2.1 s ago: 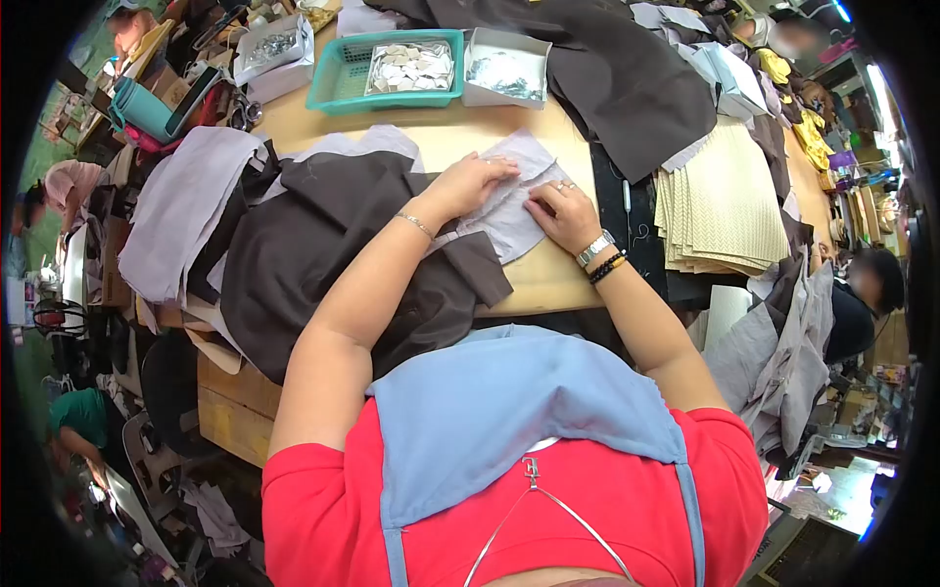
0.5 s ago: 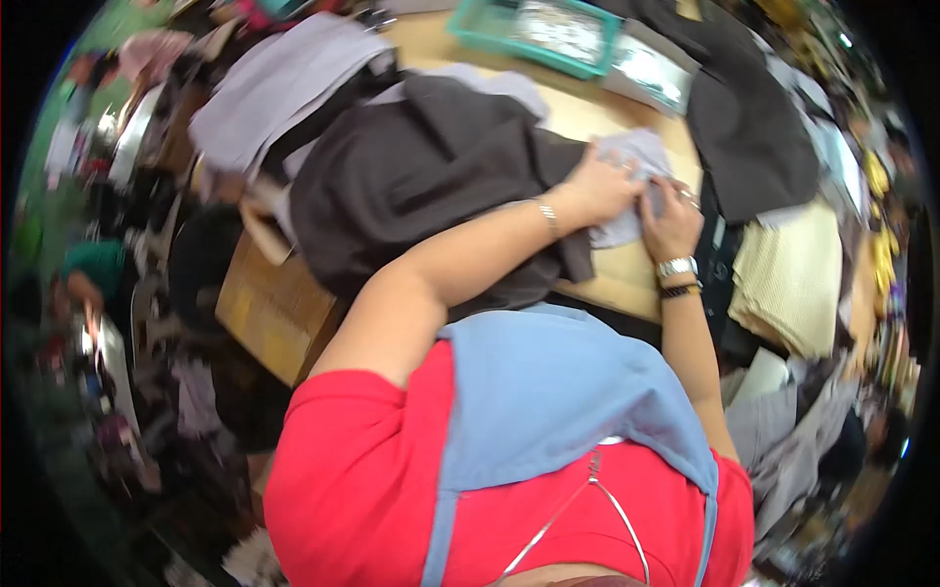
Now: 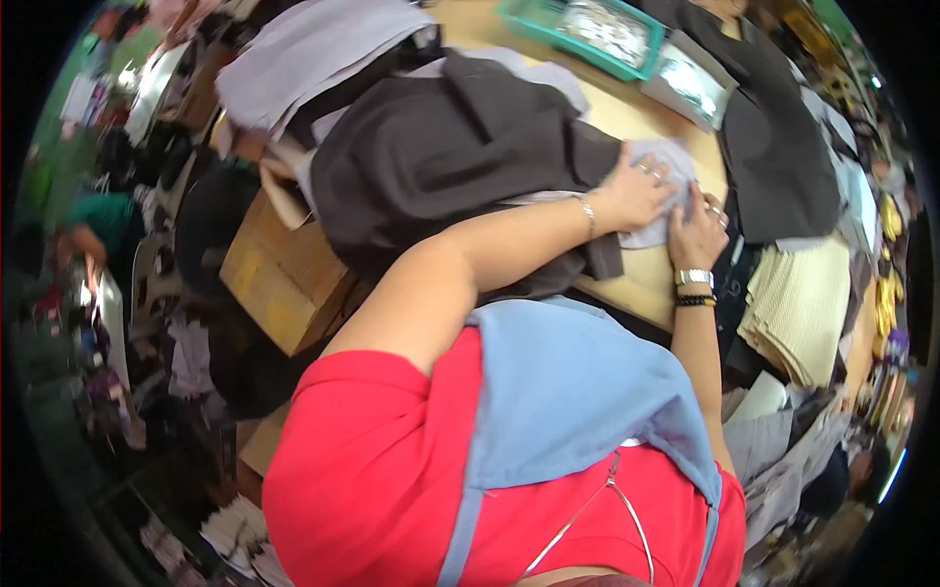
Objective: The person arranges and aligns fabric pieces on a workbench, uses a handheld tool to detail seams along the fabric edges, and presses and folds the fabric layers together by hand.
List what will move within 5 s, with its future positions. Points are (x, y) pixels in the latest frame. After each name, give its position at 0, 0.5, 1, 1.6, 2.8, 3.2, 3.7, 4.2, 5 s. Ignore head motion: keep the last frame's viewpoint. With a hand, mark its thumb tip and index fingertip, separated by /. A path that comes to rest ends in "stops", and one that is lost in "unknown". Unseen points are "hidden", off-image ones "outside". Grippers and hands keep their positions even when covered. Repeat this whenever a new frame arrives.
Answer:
dark brown fabric piece with lavender lining: (463, 154) (512, 164) (513, 159) (523, 158) (525, 155) (524, 157) (521, 159) (521, 156) (507, 154)
left hand: (661, 210)/(672, 184) (664, 208)/(678, 184) (664, 210)/(677, 185) (690, 187)/(688, 179) (685, 185)/(686, 180) (678, 190)/(687, 184) (661, 195)/(671, 185) (652, 197)/(652, 191) (650, 187)/(646, 175)
right hand: (680, 206)/(693, 183) (681, 210)/(689, 189) (690, 205)/(710, 189) (691, 208)/(698, 197) (699, 201)/(705, 205) (700, 206)/(700, 191) (690, 204)/(689, 188) (686, 203)/(683, 189) (678, 208)/(667, 191)

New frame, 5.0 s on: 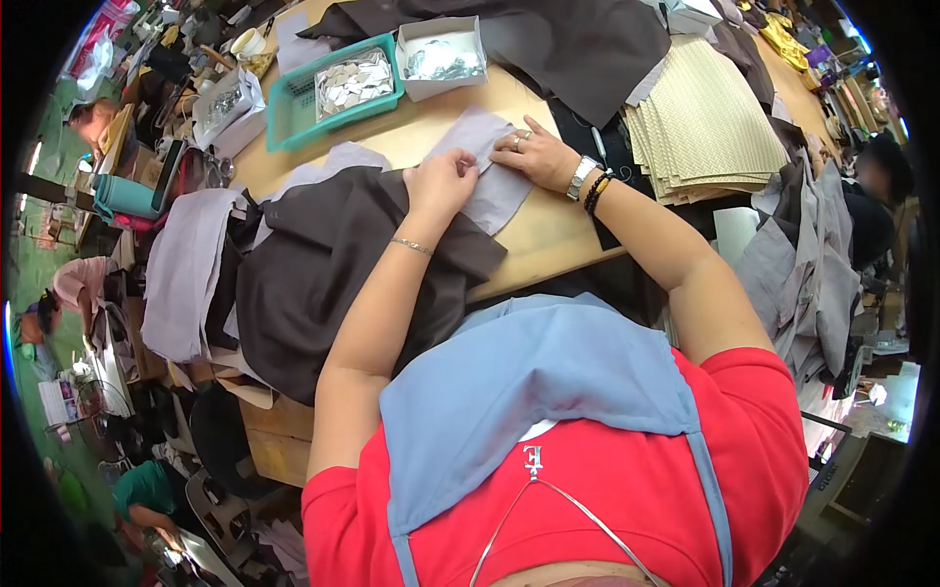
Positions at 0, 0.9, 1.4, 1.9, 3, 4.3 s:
dark brown fabric piece with lavender lining: (352, 247) (352, 245) (349, 251) (343, 258) (345, 263) (334, 273)
left hand: (474, 170)/(466, 163) (459, 190)/(454, 181) (444, 204)/(441, 193) (446, 209)/(440, 198) (441, 212)/(435, 201) (427, 249)/(420, 239)
right hand: (513, 162)/(493, 158) (507, 177)/(481, 171) (494, 198)/(466, 186) (486, 198)/(460, 198) (487, 153)/(487, 160) (466, 233)/(430, 235)

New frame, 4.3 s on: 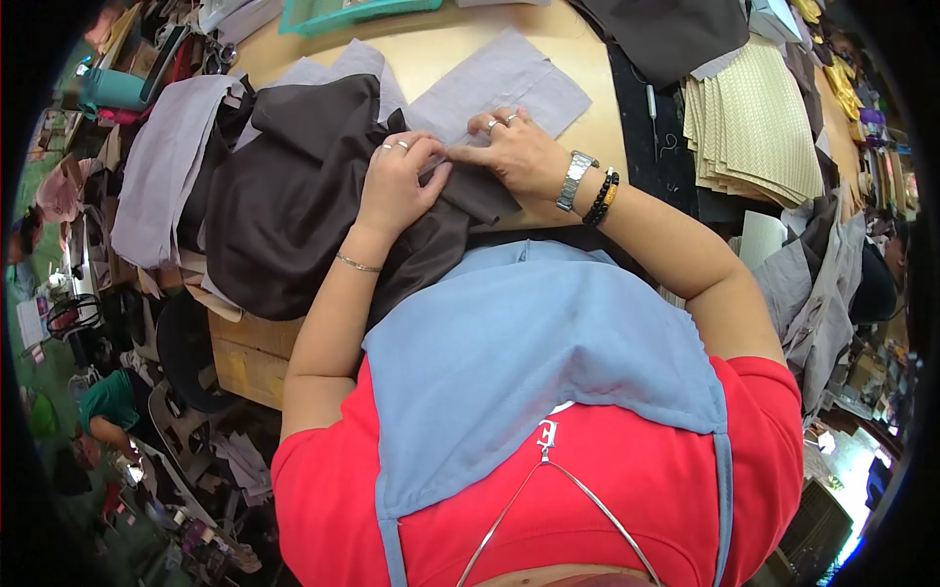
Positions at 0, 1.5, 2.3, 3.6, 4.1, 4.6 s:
dark brown fabric piece with lavender lining: (331, 176) (346, 162) (334, 176) (418, 26) (384, 55) (375, 70)
left hand: (444, 165)/(438, 152) (443, 169)/(457, 147) (454, 164)/(450, 151) (150, 124)/(166, 86) (455, 131)/(444, 107) (503, 146)/(507, 119)
right hand: (490, 157)/(450, 150) (517, 144)/(525, 97) (542, 106)/(551, 61) (685, 0)/outside (559, 133)/(571, 105) (551, 131)/(560, 104)

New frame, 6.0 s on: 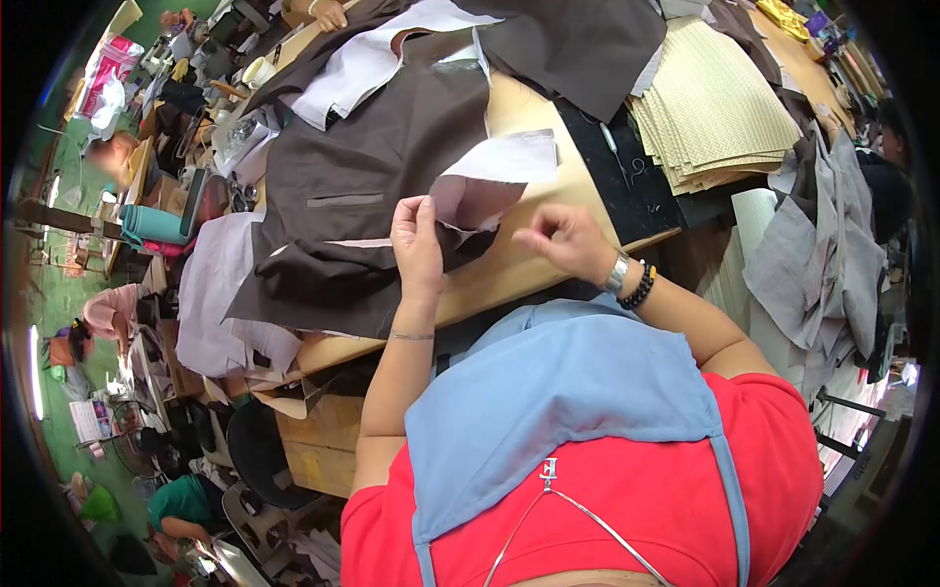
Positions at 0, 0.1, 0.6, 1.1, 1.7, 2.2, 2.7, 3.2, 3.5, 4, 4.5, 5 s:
dark brown fabric piece with lavender lining: (374, 198) (377, 199) (399, 199) (491, 202) (504, 213) (507, 221) (371, 255) (470, 251) (478, 247) (457, 277) (471, 265) (465, 270)
left hand: (426, 200)/(432, 202) (450, 203)/(456, 207) (381, 156)/(402, 108) (395, 149)/(411, 103) (444, 140)/(466, 110) (481, 178)/(475, 127) (137, 301)/(130, 276) (405, 163)/(422, 135) (446, 169)/(446, 148) (483, 195)/(470, 176) (490, 215)/(446, 167) (473, 215)/(440, 179)
right hand: (516, 246)/(517, 224) (501, 260)/(496, 225) (472, 184)/(421, 165) (564, 95)/(512, 61) (537, 134)/(496, 114) (471, 43)/(454, 25) (302, 115)/(283, 67) (541, 151)/(541, 120) (526, 190)/(518, 156) (485, 273)/(471, 267) (531, 191)/(528, 162) (531, 176)/(535, 155)

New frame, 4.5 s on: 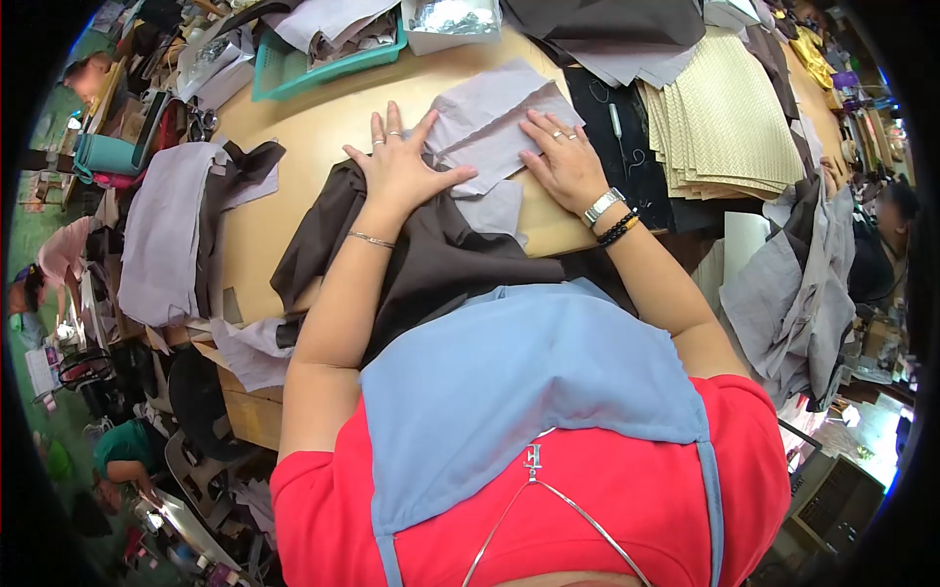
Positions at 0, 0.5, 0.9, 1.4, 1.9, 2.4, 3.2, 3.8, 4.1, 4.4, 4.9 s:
slim gray-handled seam tool: (615, 123) (615, 123) (613, 111) (610, 92) (467, 119) (468, 116) (512, 98) (474, 115) (475, 113) (484, 111) (524, 94)
left hand: (472, 176)/(432, 115) (453, 173)/(423, 127) (455, 186)/(420, 122) stops
right hand: (522, 158)/(524, 127) (524, 143)/(534, 121) (603, 125)/(621, 104) (598, 106)/(599, 90) (462, 130)/(462, 117) (460, 129)/(462, 115) (500, 110)/(503, 97) (467, 128)/(467, 114) (468, 126)/(467, 113) (474, 123)/(478, 110) (514, 103)/(518, 93)

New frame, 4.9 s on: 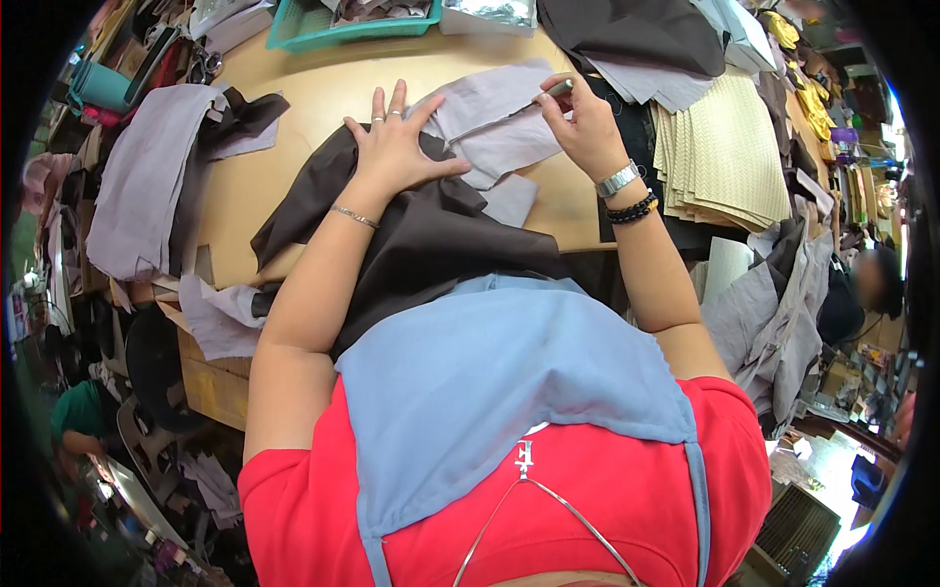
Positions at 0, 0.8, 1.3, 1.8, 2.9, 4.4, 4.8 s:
dark brown fabric piece with lavender lining: (426, 214) (425, 213) (424, 213) (424, 213) hidden (419, 216) (407, 218)
slim gray-handled seam tool: (552, 92) (594, 83) (565, 92) (626, 79) (596, 83) (640, 87) (636, 105)
right hand: (541, 99)/(546, 90) (580, 84)/(587, 77) (552, 98)/(558, 88) (613, 79)/(620, 71) (580, 86)/(585, 78) (626, 87)/(632, 80) (607, 139)/(615, 125)

